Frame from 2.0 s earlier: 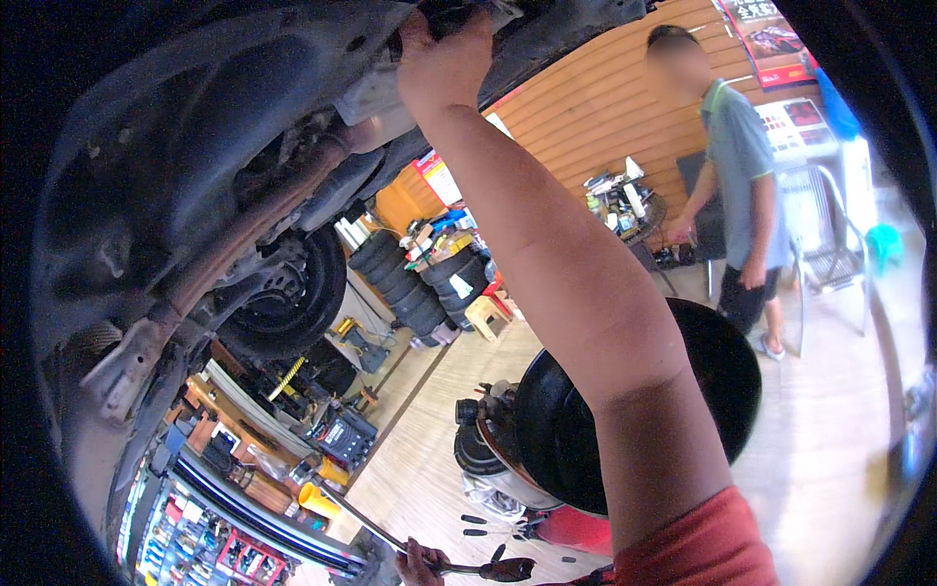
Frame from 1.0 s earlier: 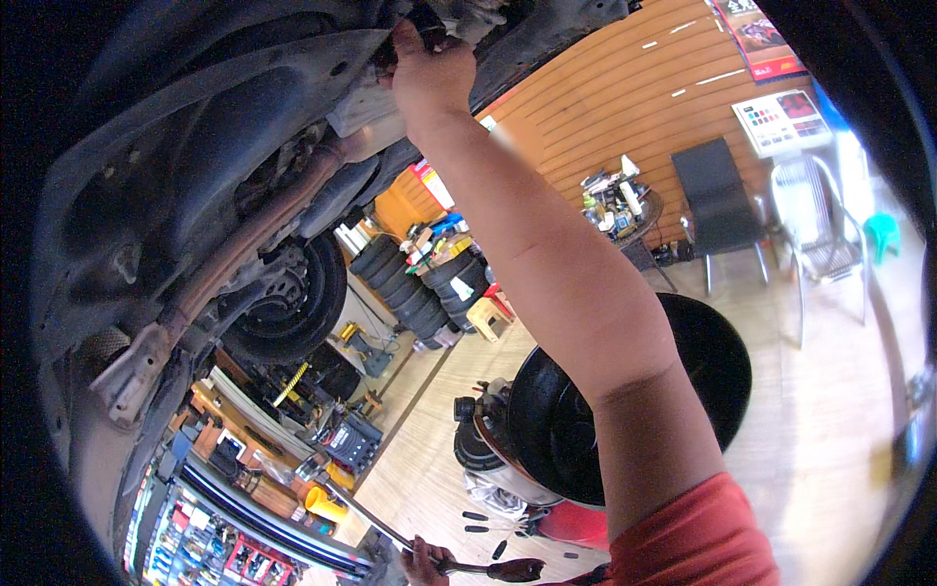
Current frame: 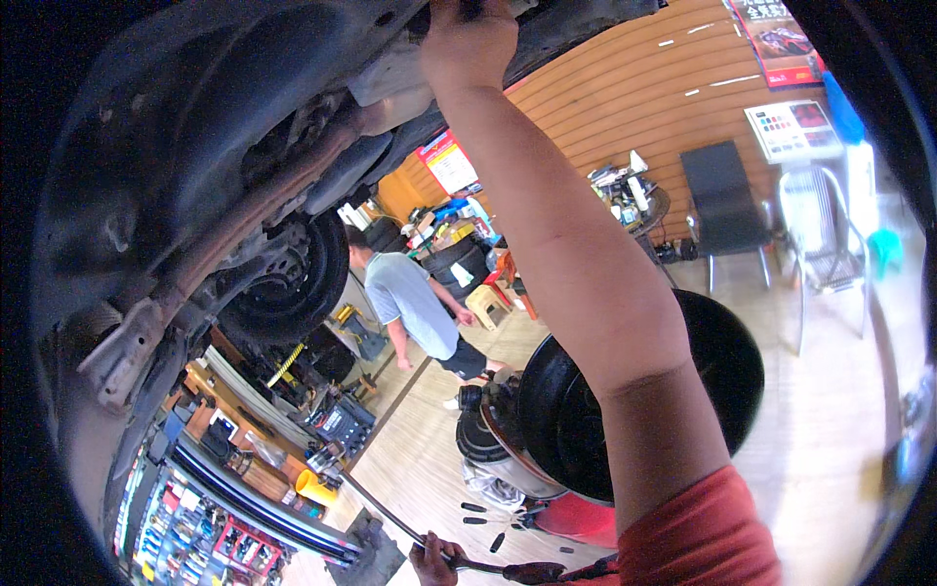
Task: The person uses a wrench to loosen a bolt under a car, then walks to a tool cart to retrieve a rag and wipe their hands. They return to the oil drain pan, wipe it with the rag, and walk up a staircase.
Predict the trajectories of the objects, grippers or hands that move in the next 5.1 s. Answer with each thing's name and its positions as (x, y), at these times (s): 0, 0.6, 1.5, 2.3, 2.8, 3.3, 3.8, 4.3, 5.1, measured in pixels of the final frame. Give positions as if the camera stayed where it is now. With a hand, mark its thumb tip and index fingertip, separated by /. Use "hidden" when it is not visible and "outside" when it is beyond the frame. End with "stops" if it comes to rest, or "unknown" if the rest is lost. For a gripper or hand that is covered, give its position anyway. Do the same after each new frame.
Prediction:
ratchet wrench with dark red grip: (521, 571) (528, 572) (527, 574) (531, 580) (531, 582) (533, 582) (537, 578) (535, 561) (709, 411)
extension bar with oil filter cup socket: (381, 507) (385, 508) (381, 514) (383, 519) (382, 519) (384, 517) (386, 508) (376, 456) (536, 165)
left hand: (425, 533)/(433, 546) (428, 534)/(440, 549) (428, 537)/(431, 548) (433, 542)/(441, 555) (432, 545)/(440, 557) (433, 544)/(441, 556) (439, 537)/(447, 549) (435, 491)/(440, 504) (607, 258)/(614, 302)
right hand: outside outside outside/(459, 18) (453, 2)/outside outside (433, 5)/outside (440, 9)/outside (509, 94)/(533, 72) (617, 469)/(637, 441)

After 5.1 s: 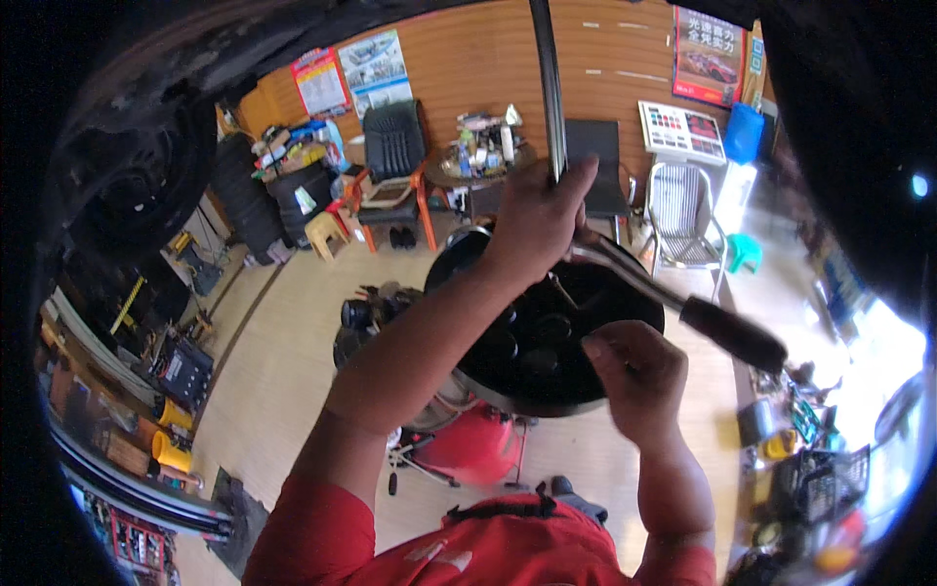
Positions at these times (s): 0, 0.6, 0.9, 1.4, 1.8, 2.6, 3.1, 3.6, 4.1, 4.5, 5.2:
ratchet wrench with dark red grip: (671, 300) (676, 261) (668, 252) (677, 257) (672, 211) (656, 243) (647, 246) (655, 232) (670, 215) (654, 170) (662, 182)
extension bar with oil filter cup socket: (548, 66) (547, 121) (520, 111) (562, 76) (563, 47) (555, 36) (546, 33) (562, 22) (559, 31) (556, 35) (543, 41)
left hand: (590, 162)/(580, 203) (577, 164)/(574, 207) (563, 163)/(561, 193) (596, 151)/(593, 183) (595, 102)/(588, 138) (581, 98)/(581, 127) (577, 100)/(573, 128) (573, 89)/(591, 119) (580, 97)/(588, 133) (573, 117)/(571, 130) (550, 109)/(559, 122)
right hand: (588, 360)/(607, 329) (617, 252)/(621, 239) (604, 258)/(606, 229) (702, 260)/(707, 251) (699, 222)/(703, 224) (682, 309)/(699, 286) (606, 222)/(621, 177) (611, 135)/(595, 115) (657, 223)/(670, 201) (653, 160)/(659, 155) (689, 184)/(692, 177)

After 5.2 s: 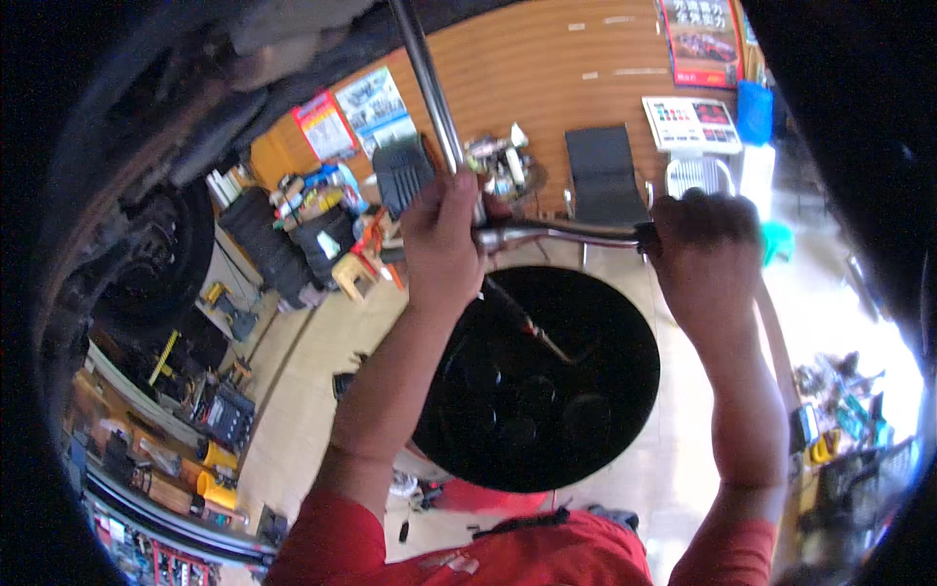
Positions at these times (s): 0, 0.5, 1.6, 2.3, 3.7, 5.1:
ratchet wrench with dark red grip: (622, 236) (596, 211) (587, 202) (618, 216) (617, 243) (605, 211)
extension bar with oil filter cup socket: (432, 88) (451, 130) (424, 71) (422, 71) (422, 77) (414, 70)
left hand: (456, 175)/(481, 182) (489, 186)/(495, 181) (500, 181)/(492, 168) (494, 192)/(474, 162) (441, 173)/(484, 182) (467, 170)/(489, 185)
right hand: (664, 228)/(668, 215) (619, 195)/(622, 179) (602, 195)/(608, 180) (641, 201)/(649, 189) (664, 233)/(672, 242) (640, 200)/(646, 194)

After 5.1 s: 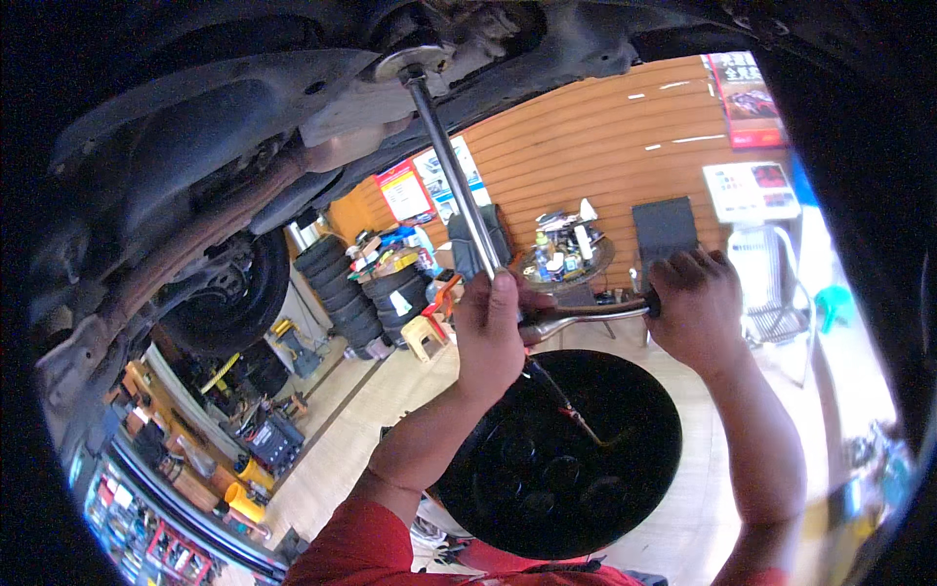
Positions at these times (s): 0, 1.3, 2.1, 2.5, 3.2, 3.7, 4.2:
ratchet wrench with dark red grip: (622, 309) (630, 320) (625, 313) (625, 320) (620, 332) (626, 322) (621, 327)
extension bar with oil filter cup socket: (455, 179) (457, 181) (457, 177) (464, 185) (453, 189) (455, 182) (463, 219)
left hand: (499, 272)/(521, 283) (477, 264)/(513, 283) (483, 258)/(510, 280) (490, 263)/(518, 284) (474, 275)/(510, 289) (482, 270)/(520, 300) (474, 266)/(509, 282)
right hand: (659, 297)/(665, 290) (669, 315)/(675, 303) (660, 302)/(665, 289) (663, 307)/(671, 297) (652, 317)/(670, 315) (661, 309)/(673, 304) (668, 308)/(675, 310)

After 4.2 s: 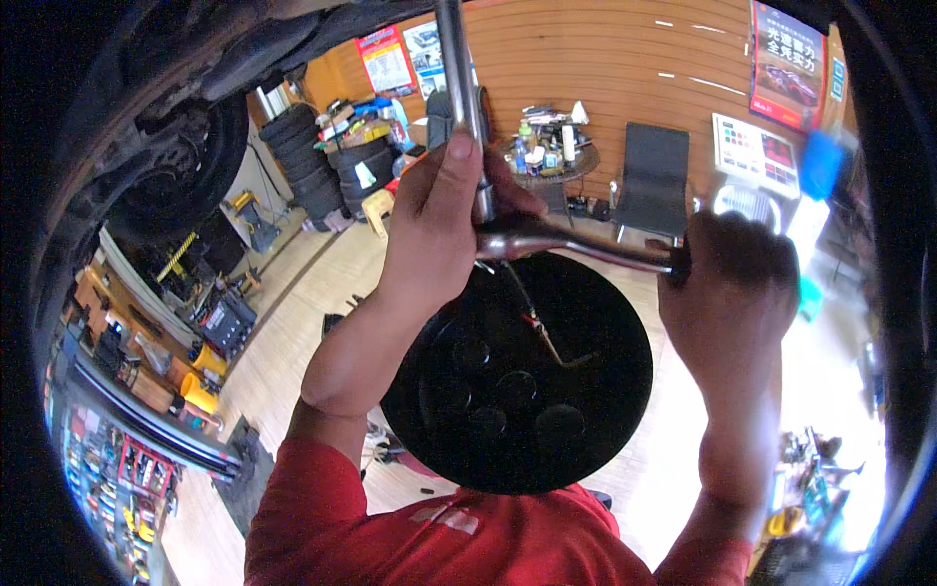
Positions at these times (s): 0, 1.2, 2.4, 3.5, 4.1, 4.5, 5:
ratchet wrench with dark red grip: (640, 258) (575, 381) outside (239, 524) (206, 524) (183, 509) (155, 486)
extension bar with oil filter cup socket: (460, 73) (423, 175) outside hidden outside outside (166, 559)
left hand: (462, 134)/(503, 164) (431, 337)/(471, 340) outside unknown
right hand: (693, 250)/(705, 257) (615, 358)/(644, 343) outside (237, 532)/(247, 528) (206, 527)/(208, 527) (183, 513)/(185, 510) (197, 527)/(195, 530)

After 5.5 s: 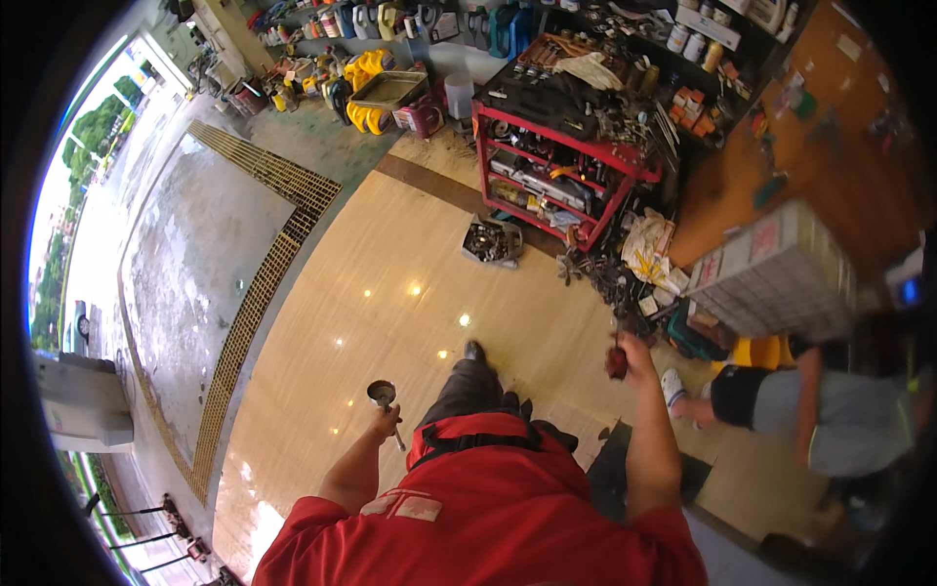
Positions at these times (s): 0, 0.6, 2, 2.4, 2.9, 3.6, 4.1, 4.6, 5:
ratchet wrench with dark red grip: (616, 352) (612, 151) (618, 100) (582, 105) (598, 71) (566, 89) (585, 90) (609, 119) (556, 118)
extension bar with oil filter cup socket: (389, 415) (400, 288) (428, 263) (422, 277) (420, 272) (420, 285) (431, 296) (428, 287) (429, 280)
dark oily rag: hidden (580, 98) (580, 98) (582, 89) (586, 75) (591, 69) stops
left hand: (399, 405)/(396, 414) (411, 278)/(409, 291) (437, 255)/(439, 268) (437, 271)/(436, 284) (433, 265)/(434, 278) (431, 276)/(433, 289) (441, 289)/(444, 301) (439, 281)/(441, 293) (438, 275)/(440, 288)
right hand: (620, 337)/(612, 336) (597, 153)/(604, 159) (623, 111)/(627, 113) (594, 114)/(597, 100) (600, 80)/(609, 79) (584, 91)/(584, 96) (591, 103)/(598, 99) (617, 129)/(621, 124) (576, 120)/(574, 120)

